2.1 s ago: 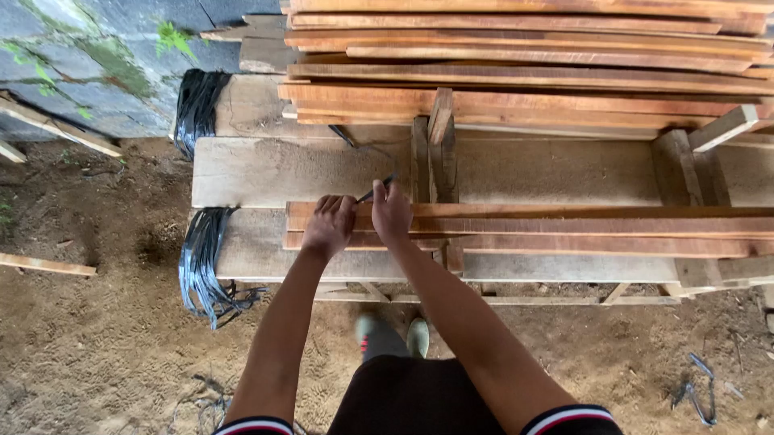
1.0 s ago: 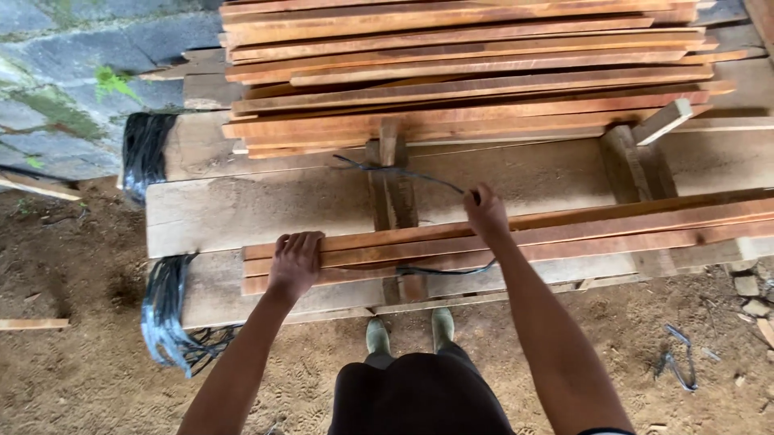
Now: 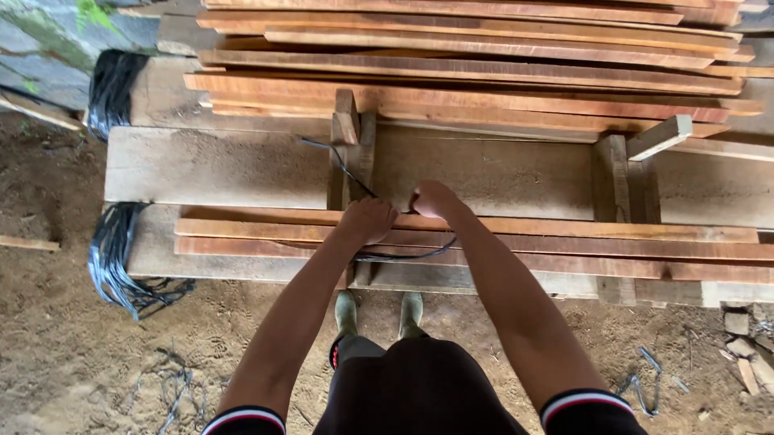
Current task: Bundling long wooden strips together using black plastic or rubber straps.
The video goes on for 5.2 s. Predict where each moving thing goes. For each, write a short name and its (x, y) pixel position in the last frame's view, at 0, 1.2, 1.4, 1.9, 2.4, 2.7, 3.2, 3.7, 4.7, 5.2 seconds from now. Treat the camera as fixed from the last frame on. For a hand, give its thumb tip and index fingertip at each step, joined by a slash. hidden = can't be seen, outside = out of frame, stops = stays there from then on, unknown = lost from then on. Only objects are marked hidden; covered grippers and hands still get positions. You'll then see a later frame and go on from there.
black plastic strap: (409, 211) (402, 219) (394, 215) (405, 216) (406, 218) (385, 229) (378, 223) (365, 220) (388, 207) (396, 209)
left hand: (395, 211)/(384, 215) (415, 271)/(410, 271) (412, 272)/(406, 271) (397, 286)/(404, 279) (406, 269)/(414, 256) (387, 242)/(388, 241) (379, 244)/(374, 237) (366, 211)/(367, 209) (392, 205)/(389, 208) (400, 213)/(401, 221)
right hand: (417, 203)/(417, 205) (423, 208)/(424, 214) (425, 208)/(423, 214) (404, 205)/(401, 205) (407, 207)/(392, 209) (399, 217)/(396, 223) (388, 171)/(384, 177) (383, 192)/(374, 199) (394, 199)/(393, 194) (401, 189)/(400, 194)

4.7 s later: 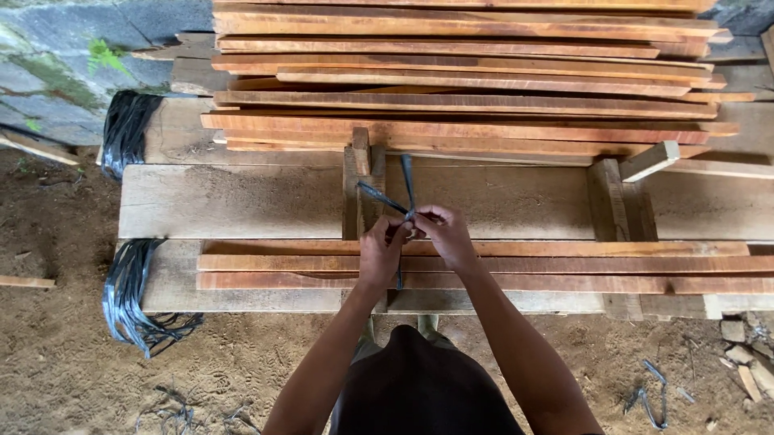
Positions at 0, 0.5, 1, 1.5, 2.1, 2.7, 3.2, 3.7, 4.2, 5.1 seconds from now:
black plastic strap: (405, 226) (412, 228) (400, 243) (399, 234) (403, 231) (403, 233) (402, 235) (403, 231) (400, 230) (400, 236)
left hand: (409, 224)/(406, 227) (416, 231)/(416, 239) (399, 230)/(412, 247) (397, 220)/(402, 220) (408, 229)/(406, 223) (394, 216)/(397, 217) (389, 217)/(394, 222) (391, 219)/(397, 214) (386, 218)/(391, 226) (376, 219)/(382, 221)
right hand: (411, 219)/(409, 214) (417, 209)/(415, 213) (411, 231)/(414, 232) (411, 236)/(414, 231) (407, 210)/(413, 214) (415, 221)/(418, 220) (406, 210)/(411, 218) (402, 219)/(405, 217) (401, 211)/(409, 214) (405, 226)/(407, 226)

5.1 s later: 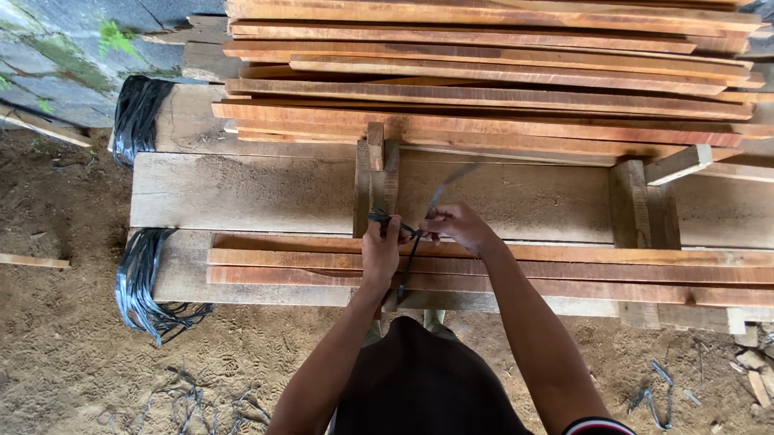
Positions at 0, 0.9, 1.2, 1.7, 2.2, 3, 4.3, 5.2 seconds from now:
left hand: (394, 219)/(399, 221) (398, 231)/(393, 240) (399, 204)/(410, 218) (406, 237)/(413, 253) (421, 247)/(419, 272) (405, 209)/(416, 233) (409, 230)/(421, 255) (400, 237)/(412, 262)
right hand: (424, 227)/(425, 226) (409, 210)/(402, 211) (425, 183)/(416, 192) (409, 187)/(414, 194) (410, 215)/(419, 217) (416, 189)/(413, 200) (411, 189)/(412, 206) (409, 201)/(411, 215)

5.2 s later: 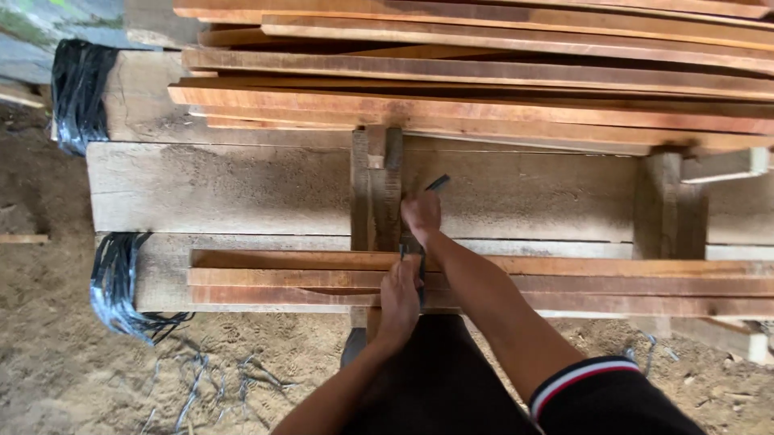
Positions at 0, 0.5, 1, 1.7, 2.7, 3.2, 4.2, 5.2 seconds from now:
left hand: (405, 255)/(419, 283) (410, 243)/(425, 262) (416, 255)/(426, 273) (410, 243)/(416, 270) (412, 247)/(418, 279) (423, 268)/(415, 271) (407, 204)/(409, 203) (420, 235)/(414, 242)
right hand: (410, 196)/(414, 213) (415, 183)/(413, 203) (414, 186)/(410, 204) (415, 188)/(413, 204) (412, 185)/(420, 196) (421, 186)/(418, 202) (436, 286)/(422, 259) (433, 277)/(426, 255)

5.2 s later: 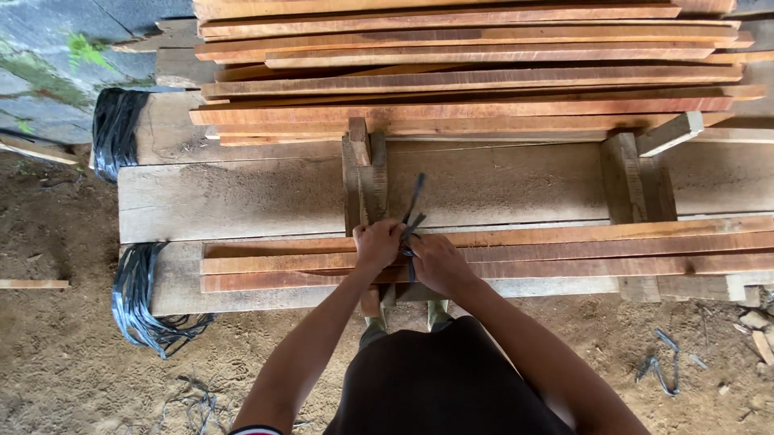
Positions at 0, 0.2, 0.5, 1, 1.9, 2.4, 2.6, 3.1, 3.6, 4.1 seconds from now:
left hand: (403, 221)/(400, 231) (406, 218)/(402, 228) (413, 216)/(412, 231) (413, 234)/(414, 229) (416, 232)/(412, 229) (412, 235)/(395, 225) (413, 230)/(397, 225) stops
right hand: (417, 256)/(409, 239) (418, 260)/(411, 242) (442, 241)/(433, 254) (415, 203)/(407, 201) (419, 240)/(413, 225) (421, 237)/(414, 226) (419, 239)/(413, 227) (411, 229)/(410, 227) (417, 230)/(427, 226) (413, 226)/(422, 224)

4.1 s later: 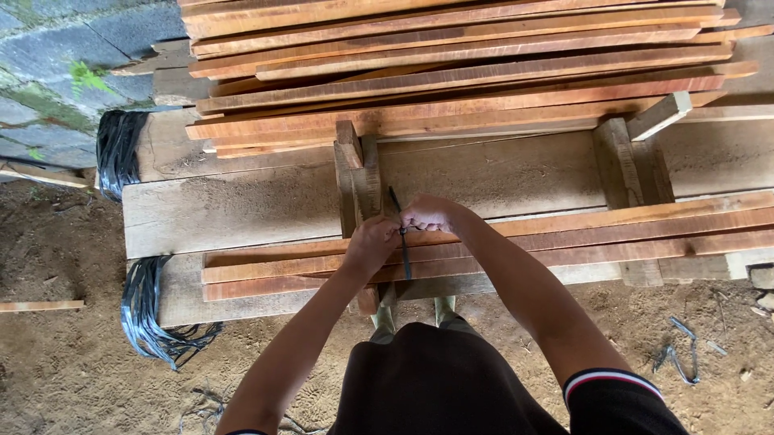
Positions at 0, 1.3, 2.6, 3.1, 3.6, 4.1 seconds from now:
bundle of long wooden strips: (490, 244) (490, 244) (475, 251) (467, 255) (468, 255) (467, 269)
left hand: (399, 231)/(399, 229) (397, 228)/(399, 240) (340, 228)/(339, 224) (312, 239)/(297, 259) (302, 233)/(295, 247) (303, 296)/(281, 262)
right hand: (404, 226)/(412, 224) (405, 204)/(396, 184) (409, 202)/(420, 202) (404, 223)/(428, 244) (416, 222)/(422, 230) (404, 261)/(422, 231)

